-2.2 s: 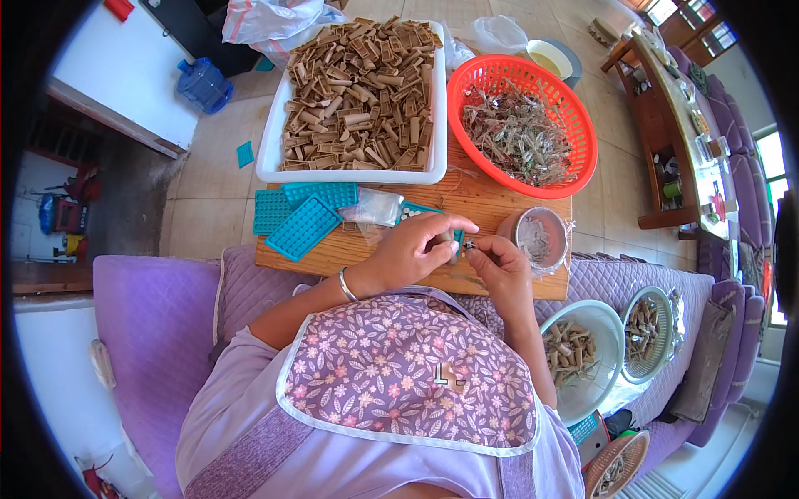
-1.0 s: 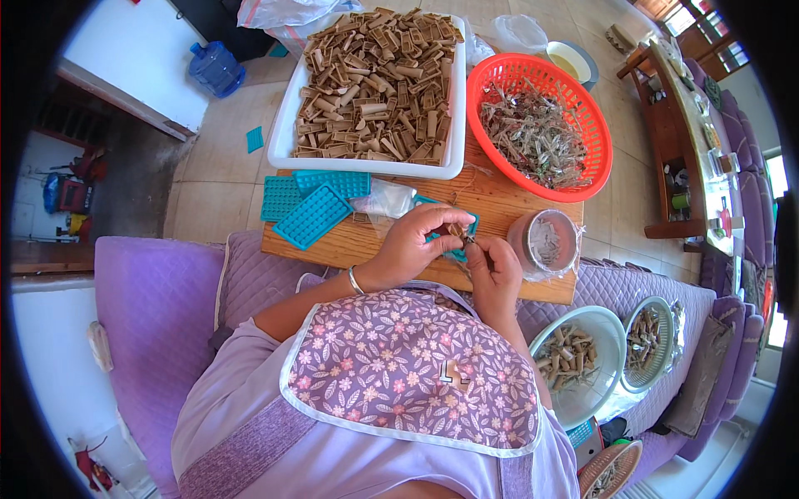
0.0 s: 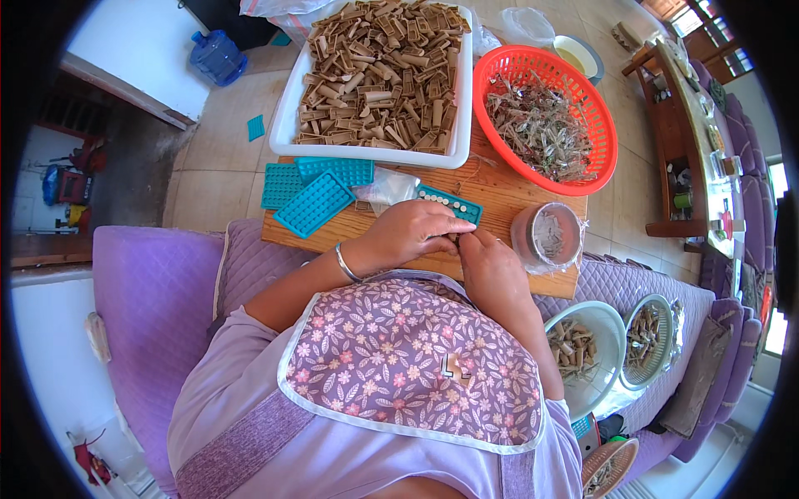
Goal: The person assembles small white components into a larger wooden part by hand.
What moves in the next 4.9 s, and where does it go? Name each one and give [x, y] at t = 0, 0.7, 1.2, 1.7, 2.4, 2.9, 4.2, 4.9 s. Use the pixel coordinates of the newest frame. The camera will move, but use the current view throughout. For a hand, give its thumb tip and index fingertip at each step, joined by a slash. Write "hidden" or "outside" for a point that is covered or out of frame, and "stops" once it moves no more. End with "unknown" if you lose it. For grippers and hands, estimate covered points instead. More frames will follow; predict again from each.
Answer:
brown plastic casing half: [454, 237] [451, 224] [442, 225] [411, 221] [424, 234] [417, 231] [417, 235] [416, 249]
small light module with clear-wrapped wire: [463, 238] [459, 237] [452, 240] [422, 248] [413, 258] [410, 257] [414, 250] hidden
left hand: [453, 253]/[470, 228] [448, 230]/[459, 203] [441, 230]/[451, 208] [409, 222]/[422, 204] [426, 222]/[438, 213] [420, 221]/[429, 214] [417, 227]/[428, 221] [421, 244]/[426, 237]
right hand: [466, 252]/[467, 248] [466, 245]/[470, 232] [459, 246]/[459, 236] [458, 233]/[457, 221] [441, 223]/[445, 218] [457, 211]/[456, 204] [450, 214]/[449, 209] [428, 242]/[430, 237]

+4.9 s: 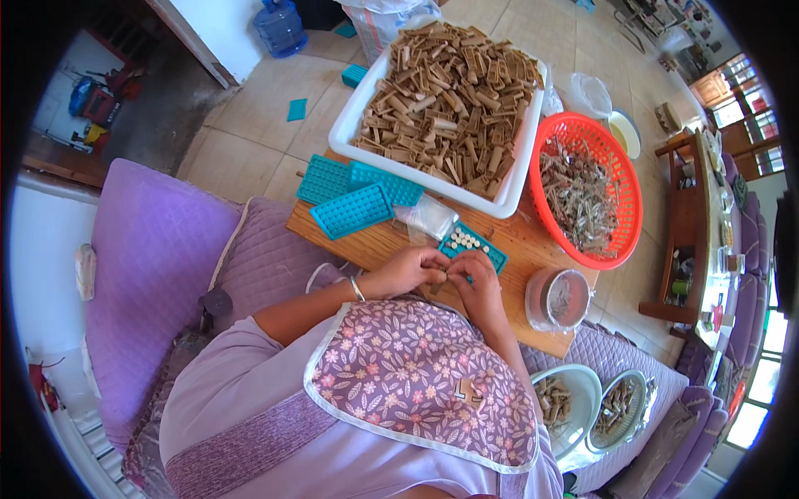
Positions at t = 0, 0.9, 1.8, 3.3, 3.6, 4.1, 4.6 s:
brown plastic casing half: [438, 279] [414, 229] [467, 222] [468, 235] [468, 236] [479, 270] [473, 268]
small light module with clear-wrapped wire: hidden [412, 259] [465, 257] hidden hidden hidden hidden
brown plastic casing cover: hidden [452, 94] [480, 203] [471, 231] [470, 233] [480, 268] [475, 267]
left hand: [444, 276]/[450, 270] [415, 216]/[421, 209] [465, 212]/[470, 196] [467, 234]/[470, 212] [471, 242]/[470, 217] [473, 274]/[481, 256] [470, 260]/[481, 251]
right hand: [452, 276]/[456, 272] [456, 99]/[456, 89] [484, 221]/[495, 214] [473, 254]/[481, 234] [471, 259]/[479, 239] [478, 278]/[489, 260] [543, 297]/[555, 285]

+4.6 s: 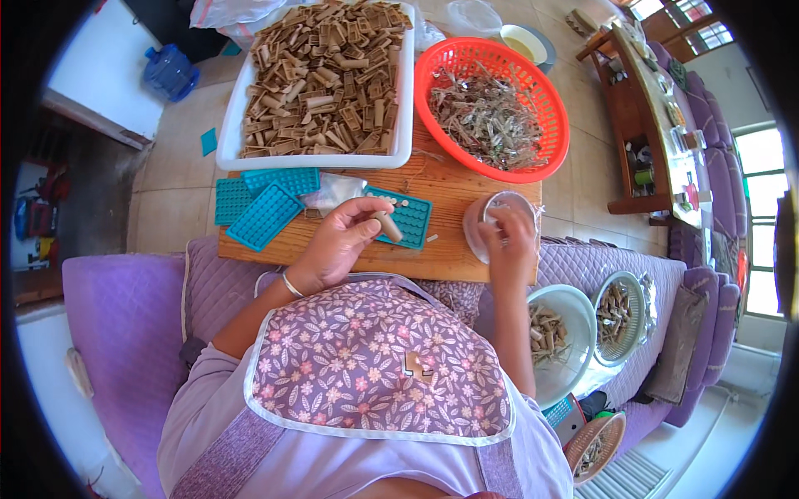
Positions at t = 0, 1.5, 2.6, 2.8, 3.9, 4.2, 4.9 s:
brown plastic casing half: [388, 228] [421, 245] [417, 251] [414, 252] [417, 262] [418, 253] [418, 244]
brown plastic casing cover: [390, 227] [421, 244] [417, 251] [414, 252] [417, 262] [418, 253] [418, 244]
left hand: [381, 222]/[391, 209] [412, 234]/[425, 223] [411, 245]/[419, 231] [409, 246]/[417, 232] [409, 250]/[414, 239] [411, 244]/[416, 234] [410, 238]/[413, 228]
right hand: [481, 232]/[488, 216] [497, 223]/[497, 215] [433, 244]/[436, 239] [433, 245]/[436, 241] [431, 254]/[439, 250] [436, 252]/[442, 248] [430, 244]/[435, 231]

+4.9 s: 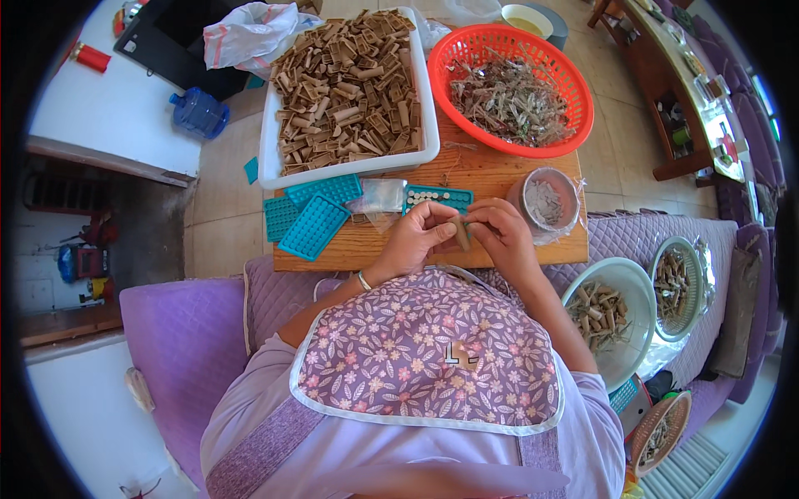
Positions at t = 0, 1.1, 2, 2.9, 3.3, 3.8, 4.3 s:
brown plastic casing half: [461, 232] [575, 218] hidden hidden hidden hidden hidden
brown plastic casing cover: [461, 232] [575, 218] hidden hidden hidden hidden hidden
brown plastic casing half: hidden hidden hidden [448, 193] [438, 203] [435, 209] [425, 212]
small light module with clear-wrapped wire: hidden hidden hidden [490, 180] [461, 200] [447, 211] [442, 221]
left hand: [453, 227]/[454, 218] [369, 124]/[372, 115] [418, 277]/[432, 264] [455, 199]/[455, 173] [444, 204]/[440, 186] [443, 221]/[435, 200] [429, 216]/[428, 201]
right hand: [472, 229]/[474, 216] [577, 220]/[584, 206] [532, 74]/[534, 72] [496, 169]/[498, 170] [465, 202]/[465, 190] [452, 213]/[452, 205] [443, 230]/[436, 211]

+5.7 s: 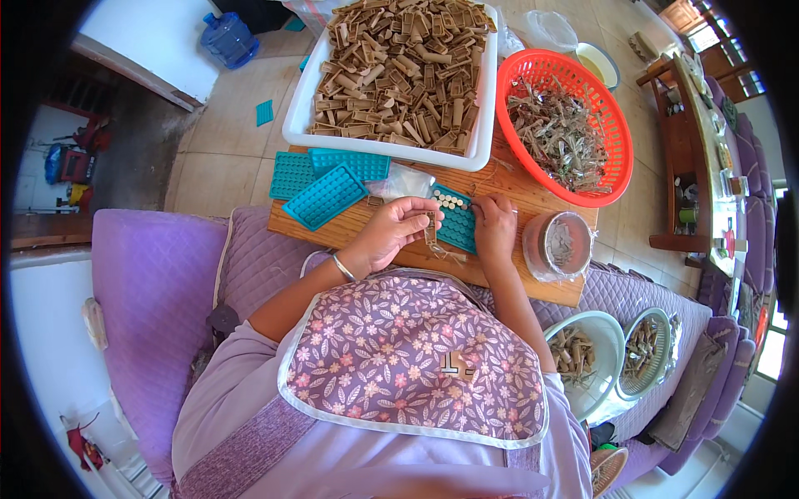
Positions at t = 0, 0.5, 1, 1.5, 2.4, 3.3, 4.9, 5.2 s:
brown plastic casing half: [431, 230] [435, 234] [430, 240] [433, 239] [420, 236] [423, 234] [393, 206] [397, 212]
small light module with clear-wrapped wire: [447, 253] [441, 259] [438, 262] [436, 261] [427, 257] [427, 256] [405, 229] [420, 243]
left hand: [426, 216]/[435, 208] [434, 222]/[439, 215] [432, 226]/[438, 219] [433, 226]/[437, 220] [420, 223]/[426, 217] [421, 221]/[426, 217] [386, 189]/[393, 181] [390, 198]/[396, 192]
right hand: [479, 208]/[479, 203] [451, 224]/[454, 219] [476, 214]/[477, 205] [452, 222]/[456, 217] [442, 212]/[444, 209] [436, 218]/[438, 211] [448, 67]/[443, 65] [421, 33]/[412, 25]

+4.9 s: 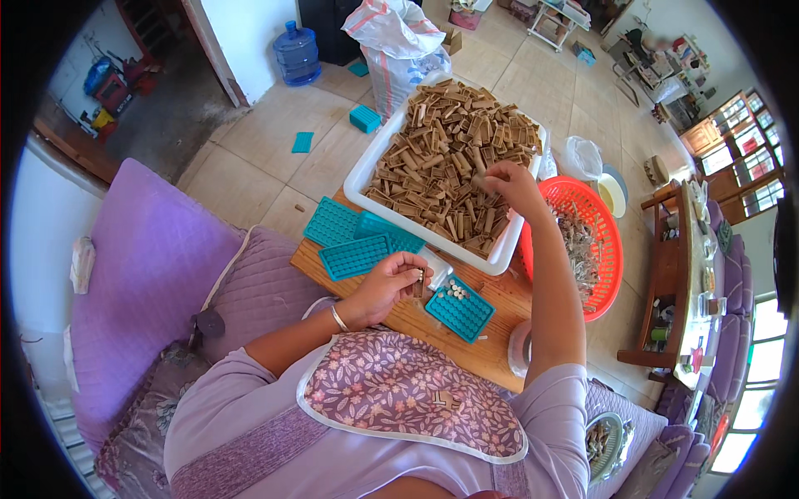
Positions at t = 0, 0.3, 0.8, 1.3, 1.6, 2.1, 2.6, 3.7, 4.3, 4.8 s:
brown plastic casing half: [418, 286] [420, 292] [414, 291] [462, 314] [464, 314] [478, 305] [470, 306] [479, 327] [474, 334] [474, 339]
small light module with clear-wrapped wire: [422, 308] [431, 323] hidden hidden hidden hidden hidden [472, 351] [467, 357] [455, 359]
brown plastic casing cover: hidden hidden [490, 191] [473, 308] [470, 308] [480, 303] [471, 303] [480, 326] [474, 334] [474, 339]
left hand: [417, 270]/[424, 265] [418, 279]/[424, 274] [415, 280]/[420, 275] [467, 307]/[478, 301] [469, 311]/[480, 304] [475, 306]/[479, 284] [474, 313]/[476, 293] [477, 317]/[489, 311] [473, 326]/[484, 320] [478, 334]/[484, 325]
right hand: [496, 178]/[493, 175] [484, 140]/[479, 129] [489, 200]/[492, 181] [466, 314]/[477, 291] [474, 320]/[481, 298] [478, 322]/[490, 306] [468, 326]/[480, 310] [533, 351]/[536, 342] [542, 352]/[544, 349] [496, 345]/[500, 338]

